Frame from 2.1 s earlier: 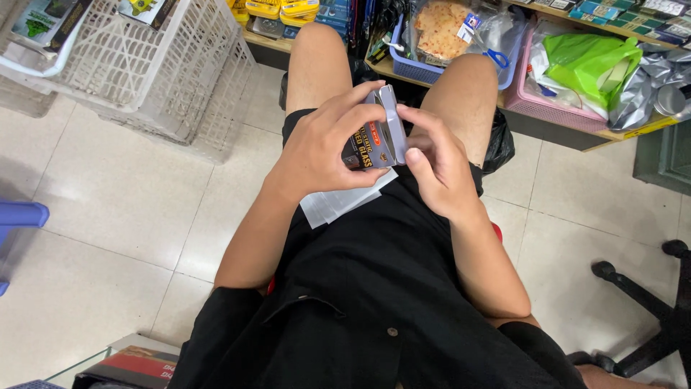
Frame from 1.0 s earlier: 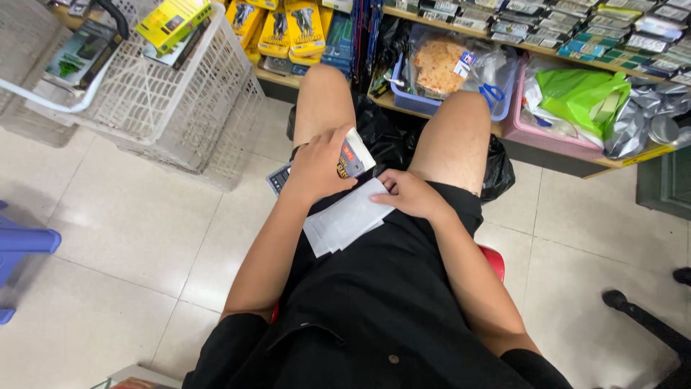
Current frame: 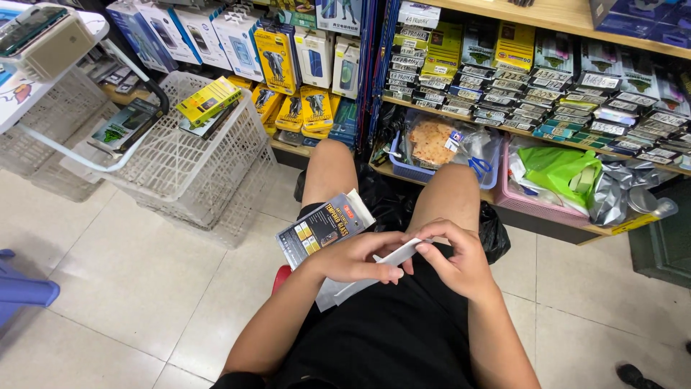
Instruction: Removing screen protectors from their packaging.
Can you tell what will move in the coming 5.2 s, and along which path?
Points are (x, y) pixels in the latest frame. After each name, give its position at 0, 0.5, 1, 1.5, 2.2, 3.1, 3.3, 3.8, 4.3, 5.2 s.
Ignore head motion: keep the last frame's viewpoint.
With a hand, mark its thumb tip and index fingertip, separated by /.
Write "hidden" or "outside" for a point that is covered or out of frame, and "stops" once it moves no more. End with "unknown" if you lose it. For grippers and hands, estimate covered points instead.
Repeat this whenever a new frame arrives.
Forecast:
translucent white sleeve: (387, 263) (386, 259) (392, 263) (397, 270) (418, 277) (357, 200) (358, 203) (377, 222) (406, 241) (397, 246)
screen protector with black printed backing: hidden hidden hidden hidden (439, 305) (378, 245) (378, 246) (390, 258) (411, 278) (501, 271)
left hand: (398, 273)/(420, 248) (399, 268)/(418, 239) (405, 279)/(419, 258) (405, 287)/(425, 259) (417, 290)/(445, 267) (352, 218)/(404, 211) (351, 223)/(392, 228) (366, 237)/(402, 243) (398, 257)/(424, 276) (396, 260)/(397, 233)
right hand: (420, 245)/(423, 234) (409, 242)/(421, 229) (432, 241)/(427, 242) (427, 255)/(424, 250) (476, 269)/(473, 268) (365, 348)/(352, 299) (379, 358)/(353, 295) (419, 312)/(382, 250) (442, 249)/(439, 228) (560, 284)/(582, 281)

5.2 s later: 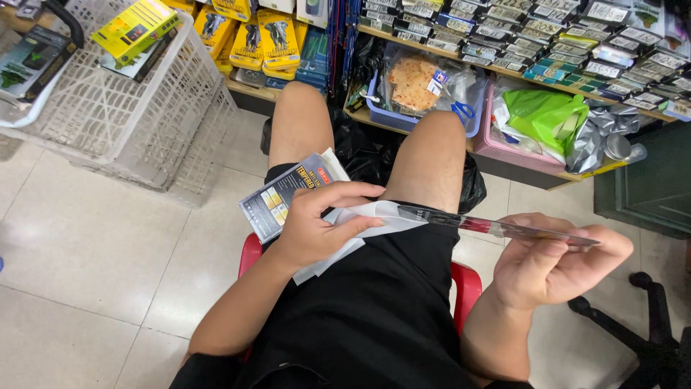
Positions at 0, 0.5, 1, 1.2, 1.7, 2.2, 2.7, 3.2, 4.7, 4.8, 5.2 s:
gray tempered glass box: (286, 196) (286, 196) (286, 196) (271, 190) (332, 171) (339, 176) (354, 188) (316, 170) (295, 193) stops
translucent white sleeve: (376, 218) (376, 214) (374, 208) (400, 194) (420, 171) (428, 190) (383, 191) hidden hidden hidden hidden
translucent white sleeve: (335, 256) (335, 256) (335, 256) (335, 256) (335, 256) (335, 256) (335, 256) (326, 233) (374, 240) (370, 240) (372, 251)
screen protector with black printed backing: (491, 227) (425, 200) hidden hidden hidden hidden hidden hidden hidden hidden hidden
left hand: (375, 221)/(376, 191) (375, 214)/(377, 201) (373, 204)/(376, 190) (339, 191)/(327, 155) (351, 194)/(346, 151) (357, 192)/(361, 136) (364, 209)/(377, 148) (332, 200)/(321, 125) (383, 255)/(408, 204) (382, 256)/(406, 203) (380, 266)/(404, 217)
right hand: (558, 242)/(580, 235) (457, 193)/(487, 185) (391, 213)/(402, 171) (421, 198)/(427, 183) (456, 185)/(478, 181) (463, 209)/(492, 206) (414, 216)/(433, 181) (345, 216)/(350, 200) (408, 211)/(416, 210) (408, 216)/(414, 210) (409, 236)/(416, 229)

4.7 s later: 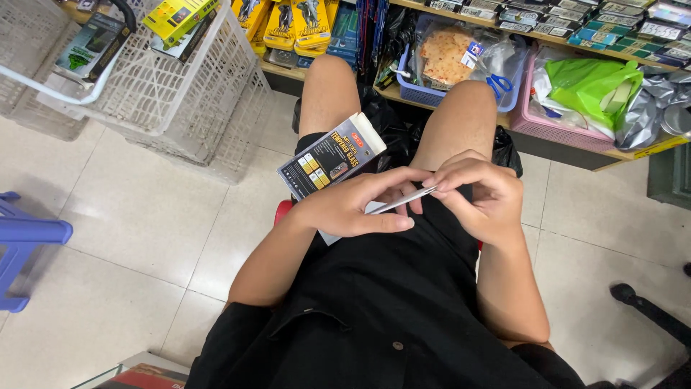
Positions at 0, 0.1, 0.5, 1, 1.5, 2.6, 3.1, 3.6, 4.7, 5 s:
translucent white sleeve: (402, 201) (398, 200) (400, 211) (397, 182) (410, 224) (372, 196) (397, 198) (421, 197) (413, 208) (407, 204)
screen protector with black printed backing: hidden hidden hidden (500, 205) (444, 216) (408, 166) (436, 193) (460, 201) (487, 192) (489, 189)
left hand: (409, 226)/(435, 180) (407, 227)/(432, 179) (406, 237)/(430, 192) (400, 202)/(418, 171) (422, 253)/(463, 207) (370, 158)/(418, 162) (403, 190)/(441, 218) (417, 206)/(442, 191) (414, 215)/(414, 195) (410, 201)/(414, 190)
right hand: (435, 186)/(443, 184) (434, 191)/(441, 184) (435, 209)/(441, 202) (582, 220)/(585, 213) (488, 191)/(485, 181) (404, 273)/(369, 211) (483, 219)/(448, 153) (476, 201)/(518, 165) (512, 188)/(572, 172) (514, 182)/(577, 174)

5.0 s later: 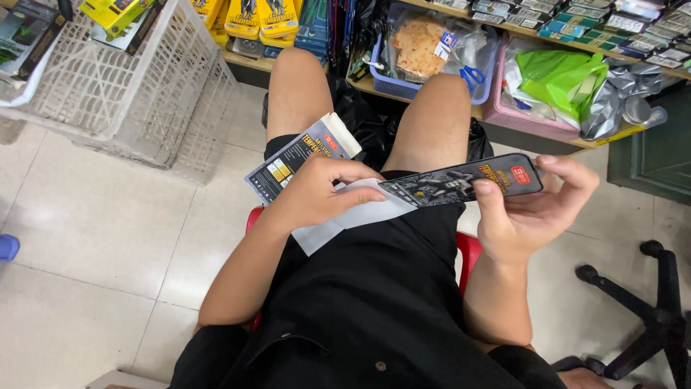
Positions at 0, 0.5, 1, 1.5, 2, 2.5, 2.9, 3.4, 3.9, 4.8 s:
gray tempered glass box: (299, 159) (299, 159) (299, 159) (311, 154) (332, 146) (346, 157) (330, 148) (313, 155) (269, 170) (273, 186)
translucent white sleeve: (373, 205) (364, 190) (368, 177) (447, 148) (437, 192) (396, 184) hidden hidden hidden hidden
translucent white sleeve: (320, 234) (320, 234) (320, 234) (320, 234) (320, 234) (320, 234) (320, 234) (337, 204) (360, 208) (329, 251)
screen protector with black printed backing: (459, 184) (414, 172) hidden hidden hidden hidden hidden hidden hidden hidden
left hand: (378, 198)/(382, 186) (375, 188)/(374, 175) (374, 184)/(372, 166) (330, 171)/(327, 124) (356, 172)/(359, 122) (366, 191)/(379, 152) (345, 177)/(344, 107) (331, 180)/(321, 119) (356, 153)/(364, 139) (381, 261)/(408, 227)
right hand: (484, 177)/(547, 168) (444, 172)/(469, 148) (393, 181)/(410, 142) (481, 143)/(498, 146) (463, 223)/(500, 216) (405, 218)/(431, 189) (363, 178)/(362, 162) (363, 188)/(370, 181) (415, 186)/(428, 173) (425, 214)/(428, 207)

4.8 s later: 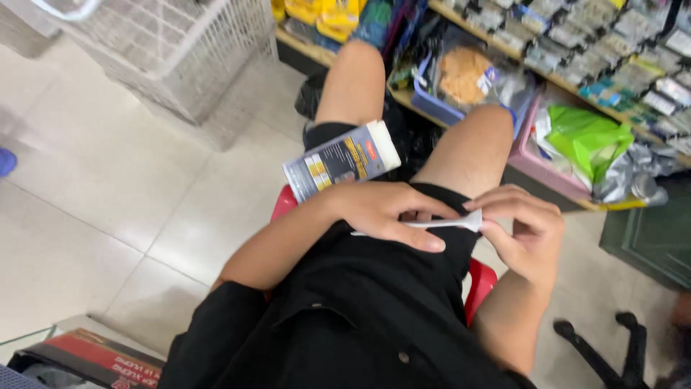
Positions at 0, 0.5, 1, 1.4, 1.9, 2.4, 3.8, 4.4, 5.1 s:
gray tempered glass box: (340, 162) (340, 162) (340, 162) (340, 162) (340, 162) (340, 162) (340, 162) (340, 162) (372, 141)
translucent white sleeve: (432, 224) (453, 203) (443, 177) (424, 125) (435, 155) (472, 176) (468, 186) (474, 181) (503, 174)
screen protector with black printed backing: hidden (487, 280) (450, 189) (440, 153) (449, 172) (460, 203) (512, 181) hidden hidden
left hand: (435, 250)/(458, 225) (441, 212)/(471, 208) (423, 187)/(472, 188) (405, 128)/(464, 134) (421, 142)/(465, 151) (443, 180)/(457, 233) (439, 177)/(442, 161) (440, 174)/(446, 158) (370, 173)/(381, 109)
right hand: (478, 217)/(482, 210) (562, 248)/(556, 229) (528, 227)/(549, 178) (389, 270)/(388, 219) (436, 261)/(408, 189) (489, 211)/(487, 148) (523, 182)/(603, 188) (446, 198)/(468, 161) (484, 180)/(495, 177)

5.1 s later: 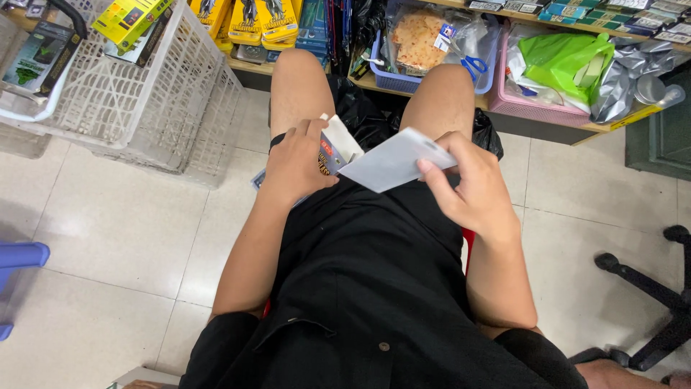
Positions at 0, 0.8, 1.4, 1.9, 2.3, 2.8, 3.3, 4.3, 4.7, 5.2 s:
gray tempered glass box: (320, 155) (332, 137) (330, 138) (342, 153) (351, 155) (347, 154) (334, 157) (335, 150) (333, 142) (328, 110)
translucent white sleeve: (396, 161) (405, 129) (400, 149) (407, 168) (388, 158) hidden hidden hidden hidden hidden
left hand: (334, 183)/(324, 121) (353, 160)/(339, 94) (352, 161)/(334, 94) (359, 180)/(357, 129) (370, 181)/(372, 111) (361, 188)/(354, 121) (347, 187)/(339, 135) (350, 183)/(341, 134) (350, 175)/(341, 117) (339, 163)/(339, 82)
right hand: (423, 162)/(434, 157) (427, 145)/(456, 150) (424, 163)/(446, 159) (429, 186)/(437, 167) (393, 183)/(408, 163) (377, 177)/(390, 137) (363, 175)/(361, 137) (365, 165)/(354, 140) (360, 172)/(355, 146) (382, 165)/(383, 131)

